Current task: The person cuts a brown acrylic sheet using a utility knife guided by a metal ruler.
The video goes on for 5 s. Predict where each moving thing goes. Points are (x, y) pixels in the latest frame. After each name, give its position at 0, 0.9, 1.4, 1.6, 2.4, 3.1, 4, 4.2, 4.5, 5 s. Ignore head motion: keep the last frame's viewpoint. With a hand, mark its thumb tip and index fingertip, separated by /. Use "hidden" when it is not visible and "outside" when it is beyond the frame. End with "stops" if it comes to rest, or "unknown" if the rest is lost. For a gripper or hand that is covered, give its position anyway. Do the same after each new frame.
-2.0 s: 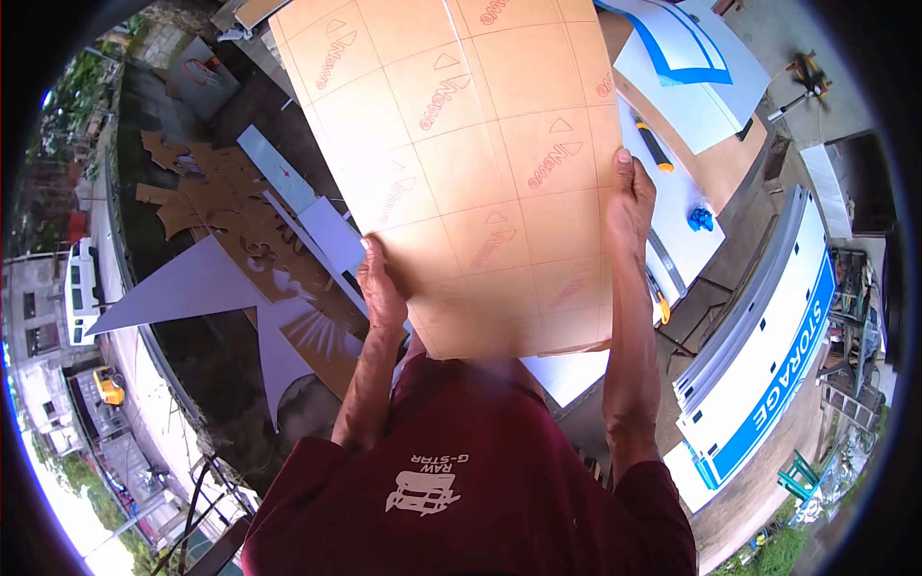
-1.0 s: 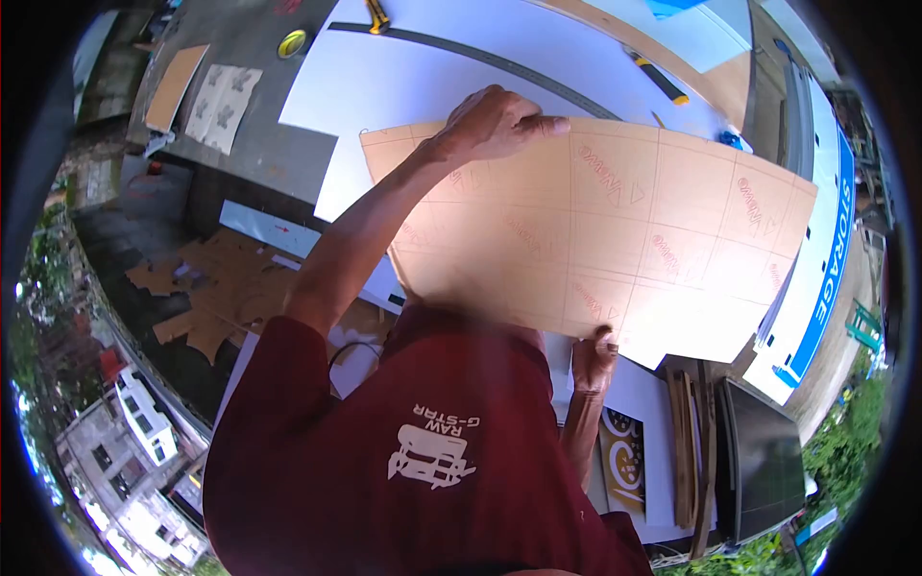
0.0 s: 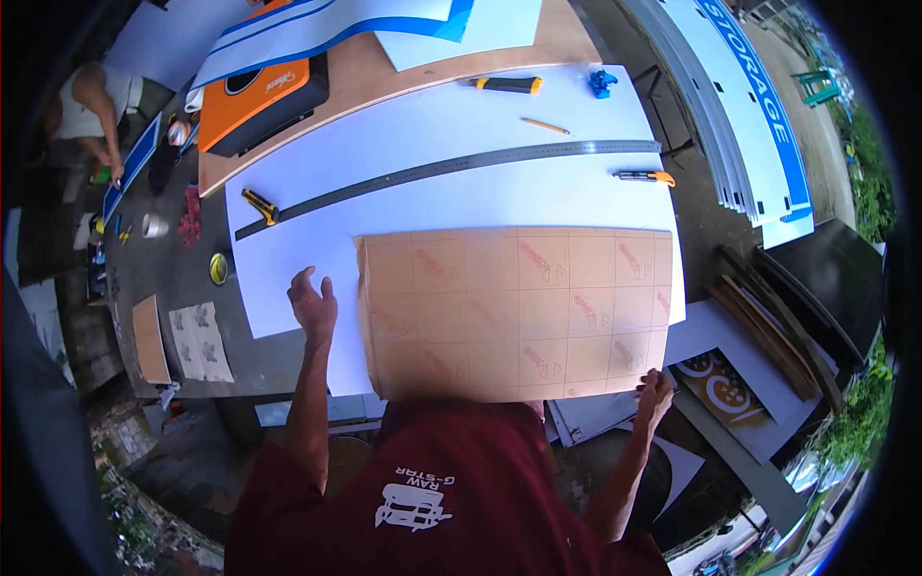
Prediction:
large brown acrylic sheet with red print: (519, 310) (516, 286) (516, 286) (516, 286) (523, 286) (507, 279) (454, 290) stops
left hand: (327, 279)/(312, 267) (323, 332)/(309, 339) (325, 333)/(311, 339) (323, 333)/(307, 341) (323, 331)/(303, 334) (372, 324)/(359, 321) (232, 395)/(233, 392) (228, 387)/(227, 383) (219, 385)/(220, 388) (212, 394)/(214, 392)
right hand: (655, 370)/(650, 373) (680, 303)/(681, 307) (679, 302)/(681, 307) (681, 303)/(682, 307) (665, 326)/(664, 338) (656, 321)/(657, 320) (546, 350)/(562, 338) (531, 351)/(548, 340) (524, 344)/(541, 335) (520, 370)/(540, 354)

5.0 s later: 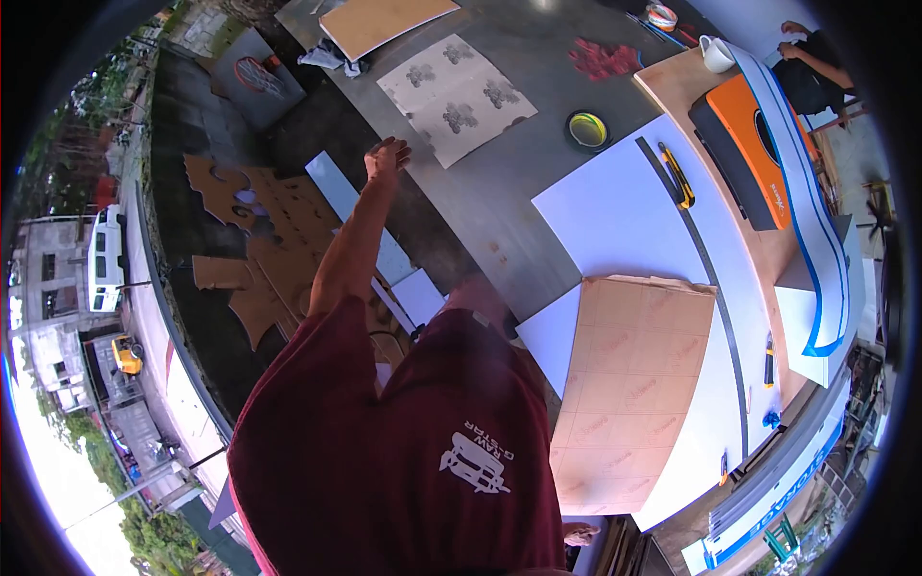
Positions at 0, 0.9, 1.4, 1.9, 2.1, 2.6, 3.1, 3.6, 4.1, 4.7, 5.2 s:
paper sheet with grey flower patterns: (457, 99) (457, 99) (465, 86) (499, 50) (515, 35) stops
small brown rectangular panel: (385, 22) (385, 22) (385, 22) (386, 18) (387, 19) (391, 16) outside stops
grey cloth rag: (331, 59) (331, 59) (331, 59) (331, 59) (331, 59) (331, 59) (331, 59) (370, 68) (499, 131) (308, 48) (301, 29)
left hand: (397, 141)/(393, 138) (381, 73)/(381, 69) (388, 61)/(392, 69) (362, 53)/(369, 58) (355, 52)/(361, 62) (351, 44)/(359, 53) (389, 8)/(396, 15) (374, 69)/(374, 62) (447, 183)/(473, 172) (310, 39)/(310, 33) (322, 26)/(316, 13)
right hand: (642, 491)/(644, 489) (488, 143)/(490, 149) (503, 116)/(495, 123) (545, 75)/(543, 80) (559, 57)/(559, 61) (554, 53)/(554, 61) (505, 65)/(504, 75) (458, 97)/(463, 101) (478, 138)/(488, 131) (475, 279)/(479, 281) (548, 424)/(539, 420)

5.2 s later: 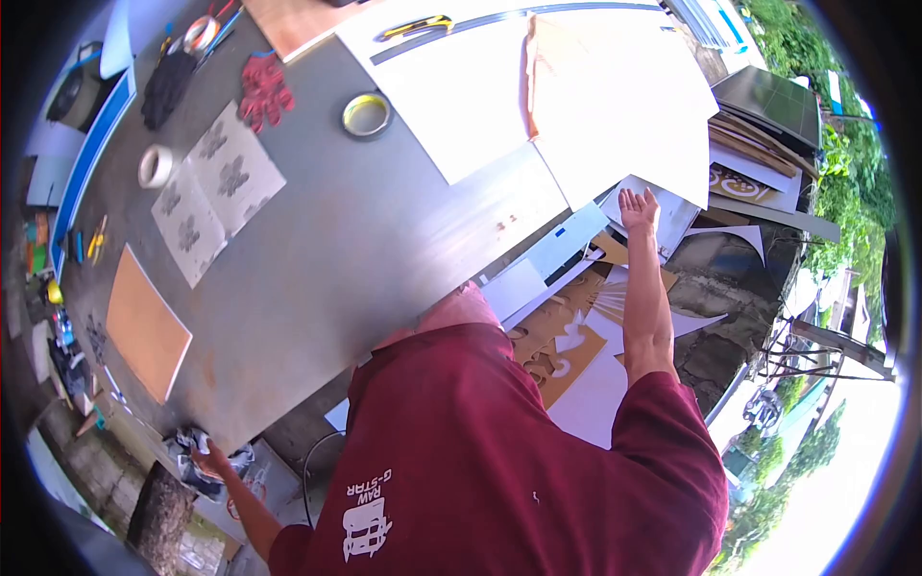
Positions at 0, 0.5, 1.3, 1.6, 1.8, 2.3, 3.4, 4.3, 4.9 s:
large brown acrylic sheet with red print: (619, 104) (620, 103) (568, 186) (432, 297) (409, 319) (396, 339) (334, 369) (375, 363) (360, 366)
grey cloth rag: (205, 458) (201, 455) (201, 455) (201, 455) (201, 455) (199, 448) (151, 429) stops
left hand: (204, 436)/(188, 444) (245, 363)/(233, 355) (251, 309)/(260, 299) (235, 374)/(230, 365) (232, 435)/(225, 437) (212, 450)/(220, 449) (215, 385)/(202, 367) (329, 334)/(323, 308) (314, 338)/(307, 312)
right hand: (647, 189)/(636, 196) (644, 170)/(641, 170) (647, 267)/(644, 251) (554, 353)/(552, 337) (540, 365)/(538, 348) (529, 366)/(523, 350) (432, 386)/(435, 370) (418, 395)/(423, 380) (405, 395)/(408, 379)

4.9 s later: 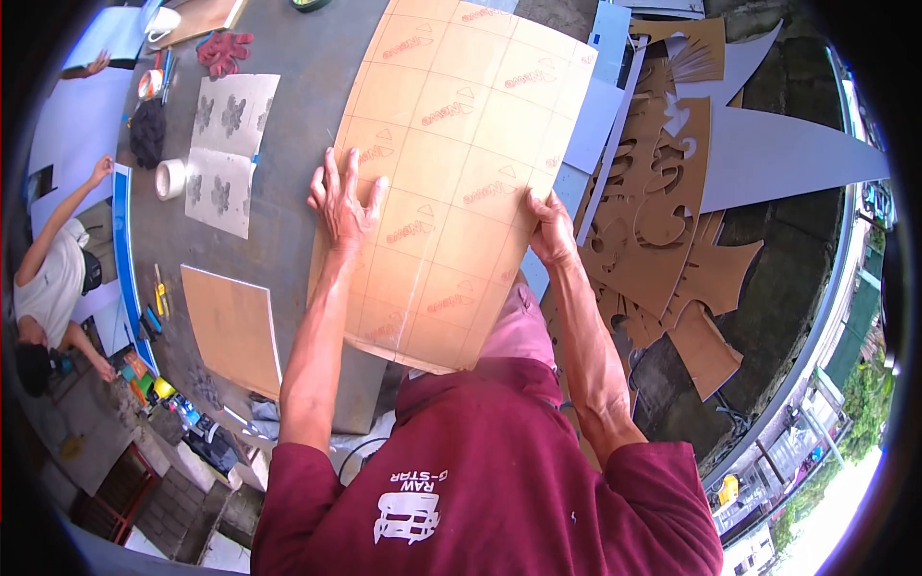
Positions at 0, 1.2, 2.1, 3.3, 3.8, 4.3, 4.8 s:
large brown acrylic sheet with red print: (449, 173) (428, 260) (435, 226) (436, 204) (441, 221) (446, 236) (446, 232)
right hand: (528, 191)/(523, 175) (495, 288)/(488, 277) (538, 238)/(525, 238) (545, 177)/(538, 178) unknown

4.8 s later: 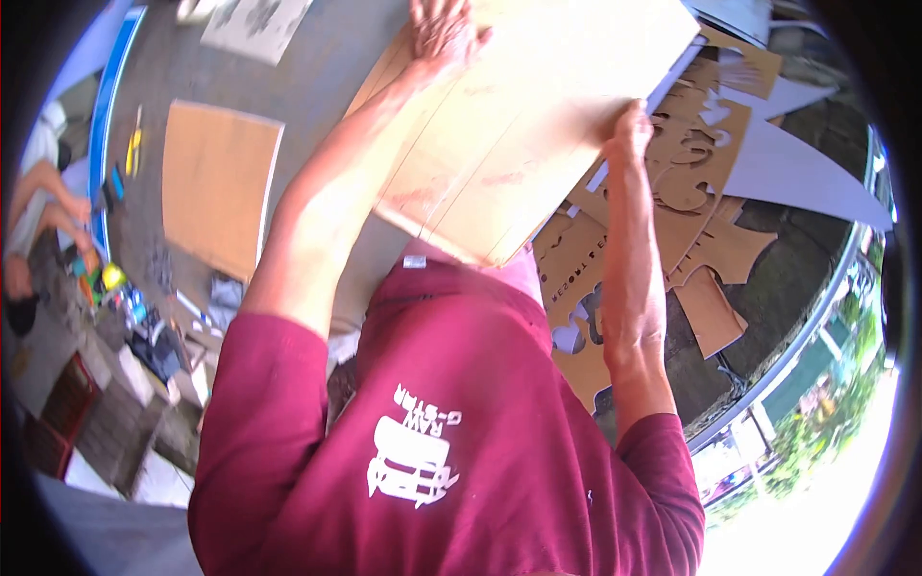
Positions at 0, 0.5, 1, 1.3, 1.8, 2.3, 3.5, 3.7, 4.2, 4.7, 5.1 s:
large brown acrylic sheet with red print: (526, 108) (535, 73) (540, 59) (546, 61) (553, 52) (544, 63) (532, 75) (515, 100) (497, 132) (497, 129) (498, 116)
left hand: (490, 30)/outside (510, 37)/outside (510, 40)/outside (517, 12)/outside outside unknown
right hand: (637, 98)/(622, 101) (646, 98)/(618, 113) (645, 95)/(610, 115) (650, 95)/(627, 110) (675, 64)/(644, 82) (673, 61)/(644, 82) (612, 136)/(587, 149) (585, 164)/(560, 181) (574, 175)/(553, 184) (569, 195)/(546, 208) (565, 198)/(546, 214)

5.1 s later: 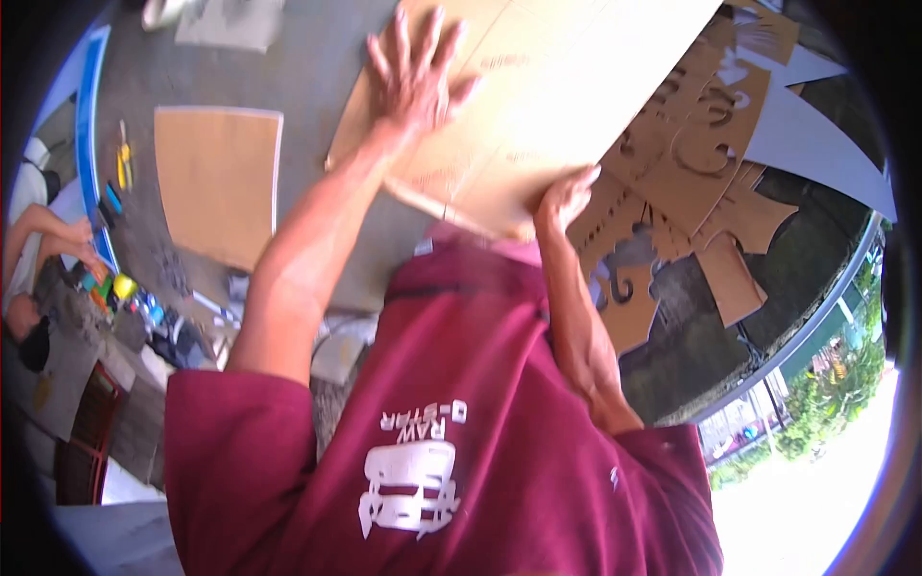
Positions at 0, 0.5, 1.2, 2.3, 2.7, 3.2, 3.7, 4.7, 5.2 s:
large brown acrylic sheet with red print: (519, 86) (540, 62) (551, 40) (529, 75) (529, 76) (537, 52) (539, 53) (579, 27) outside
right hand: (592, 170)/(571, 183) (632, 107)/(614, 121) (629, 109)/(617, 121) (628, 107)/(612, 111) (625, 105)/(610, 111) (657, 97)/(627, 102) (659, 95)/(621, 109) (670, 66)/(668, 53) (765, 146)/(759, 106)

